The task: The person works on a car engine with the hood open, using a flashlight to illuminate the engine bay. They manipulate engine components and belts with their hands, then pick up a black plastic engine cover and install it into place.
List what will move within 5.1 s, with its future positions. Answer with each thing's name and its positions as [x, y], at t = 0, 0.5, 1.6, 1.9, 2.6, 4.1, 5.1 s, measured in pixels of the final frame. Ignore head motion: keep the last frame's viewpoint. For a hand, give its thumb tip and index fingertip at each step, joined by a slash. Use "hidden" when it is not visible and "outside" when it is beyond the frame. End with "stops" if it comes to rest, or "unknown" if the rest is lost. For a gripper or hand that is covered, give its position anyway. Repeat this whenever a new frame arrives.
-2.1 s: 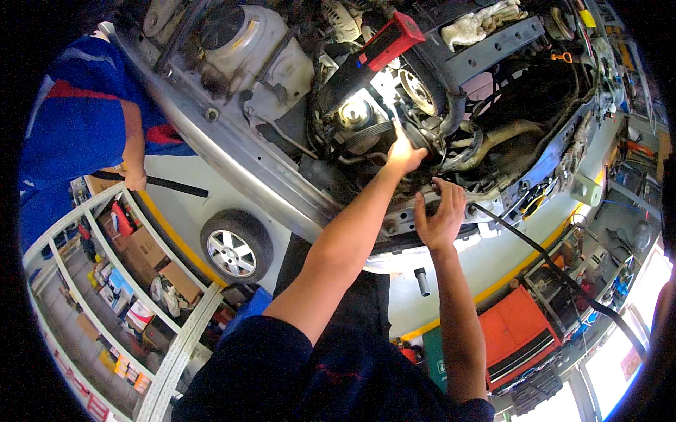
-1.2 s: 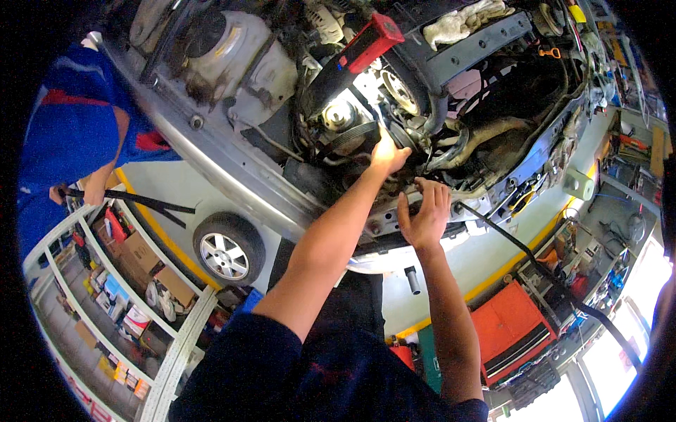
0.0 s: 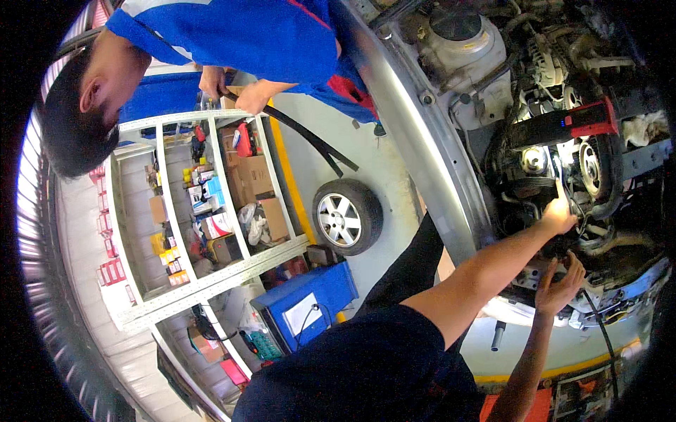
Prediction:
chrome ratchet wrench with black grip: [559, 185] [560, 165] [560, 191] [552, 183] [555, 185] [560, 172] [563, 178]
left hand: [575, 214]/[557, 179] [579, 185]/[569, 180] [572, 216]/[556, 181] [574, 205]/[562, 177] [569, 212]/[559, 191] [580, 184]/[573, 189] [580, 196]/[575, 188]

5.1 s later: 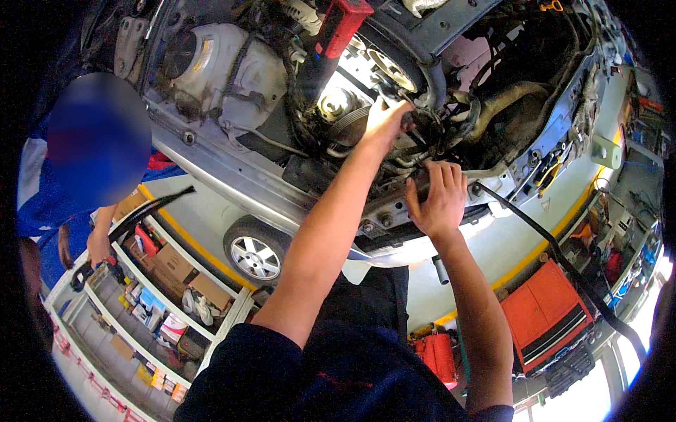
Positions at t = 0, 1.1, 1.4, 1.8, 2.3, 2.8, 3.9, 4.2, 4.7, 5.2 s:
chrome ratchet wrench with black grip: [382, 98] [377, 99] [385, 94] [391, 108] [387, 98] [379, 92] [383, 113] [387, 113] [388, 111] [384, 102]
left hand: [411, 101]/[404, 97] [412, 103]/[403, 96] [412, 100]/[401, 94] [423, 116]/[390, 99] [420, 103]/[405, 90] [405, 94]/[408, 97] [407, 110]/[383, 107] [406, 105]/[387, 108] [403, 111]/[388, 110] [395, 96]/[393, 102]

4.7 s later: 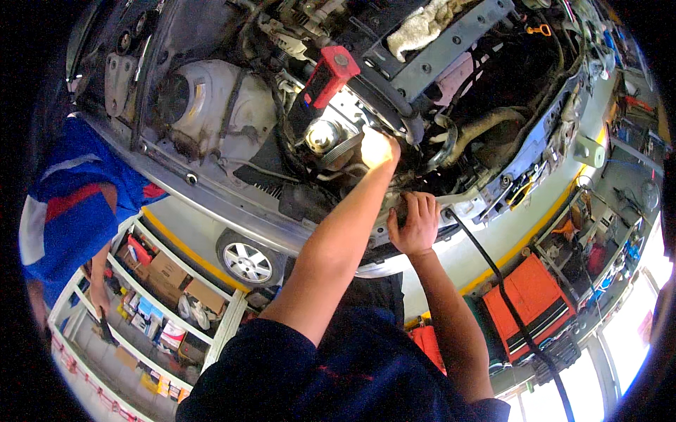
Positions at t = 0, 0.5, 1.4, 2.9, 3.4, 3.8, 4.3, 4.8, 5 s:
left hand: [383, 132]/[369, 130] [376, 117]/[373, 121] [380, 126]/[368, 131] [380, 130]/[365, 125] [374, 114]/[373, 124] [379, 129]/[373, 137] stops

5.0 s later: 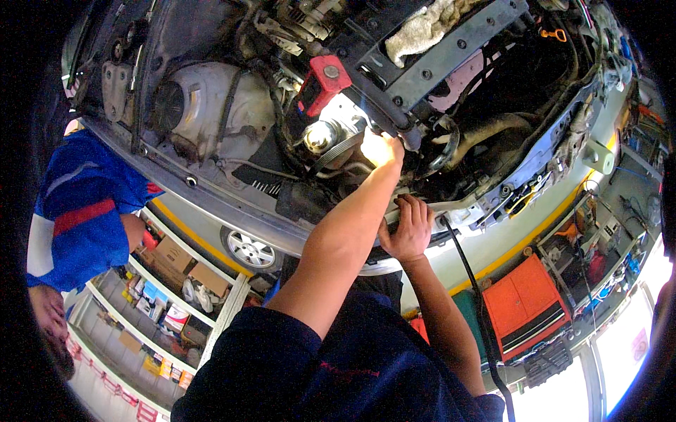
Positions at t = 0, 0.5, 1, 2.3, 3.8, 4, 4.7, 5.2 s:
chrome ratchet wrench with black grip: [370, 130] [359, 120] [366, 122] [367, 129] [353, 234] [324, 326] [348, 327] [342, 289]
left hand: [384, 131]/[379, 127] [374, 117]/[374, 121] [382, 121]/[379, 129] [386, 124]/[377, 133] [354, 255]/[348, 232] [323, 324]/[318, 312] [332, 336]/[343, 325] [315, 301]/[321, 289]

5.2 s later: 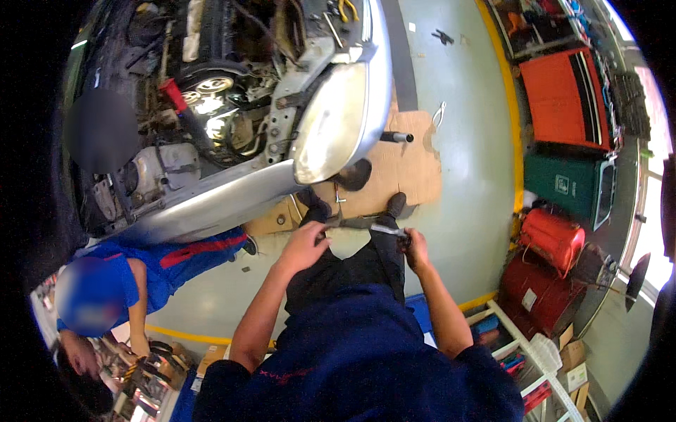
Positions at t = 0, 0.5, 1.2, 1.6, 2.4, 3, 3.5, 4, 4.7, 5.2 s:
chrome ratchet wrench with black grip: [372, 227] [396, 189] [398, 169] [398, 169] hidden hidden hidden hidden hidden hidden
black plastic engine cover: [352, 174] [352, 174] [355, 166] [353, 185] [536, 228] [421, 245] [230, 182] [346, 65] outside [331, 107]
left hand: [330, 242]/[327, 229] [340, 249]/[337, 245] [330, 250]/[328, 247] [332, 251]/[330, 249] [412, 215]/[411, 205] [274, 195]/[295, 184] [247, 194]/[249, 178] [283, 172]/[281, 157] [320, 186]/[301, 145] [198, 130]/[185, 130]
right hand: [406, 231]/[402, 237] [392, 193]/[394, 201] [361, 170]/[370, 161] [362, 199]/[362, 193] [498, 241]/[497, 225] [448, 233]/[444, 199] [389, 229]/[396, 191] [433, 194]/[429, 159] [440, 182]/[434, 145] [443, 238]/[441, 205]

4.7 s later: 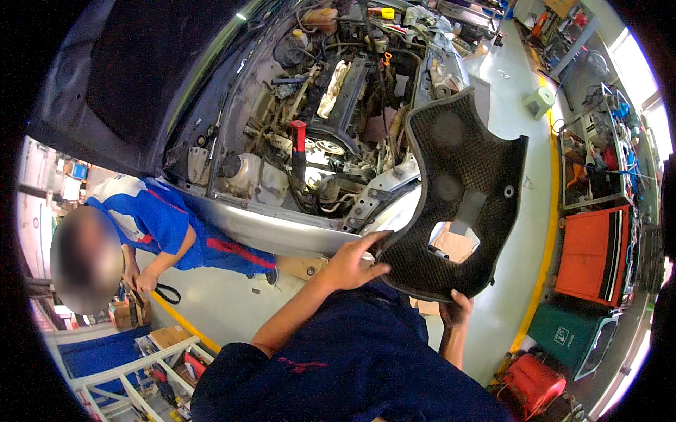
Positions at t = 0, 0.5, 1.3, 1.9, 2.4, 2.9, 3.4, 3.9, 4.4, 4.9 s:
red and black work light: [298, 154] [298, 152] [215, 155] [240, 165] [212, 160] [190, 156] [185, 180] [184, 191] [179, 192] [176, 189]
black plastic engine cover: [456, 200] [441, 241] [395, 230] [365, 208] [357, 198] [349, 190] [339, 199] [321, 218] [312, 210] [312, 212]
left hand: [386, 262]/[385, 233] [305, 171]/[294, 163] [220, 143]/[216, 144] [235, 163]/[245, 158] [207, 163]/[213, 153] [188, 173]/[189, 162] [188, 191]/[184, 187] [186, 193]/[188, 182] [194, 199]/[207, 188] [262, 211]/[275, 216]
right hand: [453, 294]/[461, 269] [438, 331]/[447, 311] [406, 319]/[421, 301] [393, 282]/[403, 258] [388, 269]/[394, 248] [381, 255]/[388, 236] [375, 259]/[375, 243] [359, 257]/[357, 243] [345, 242]/[348, 234] [334, 248]/[335, 240]

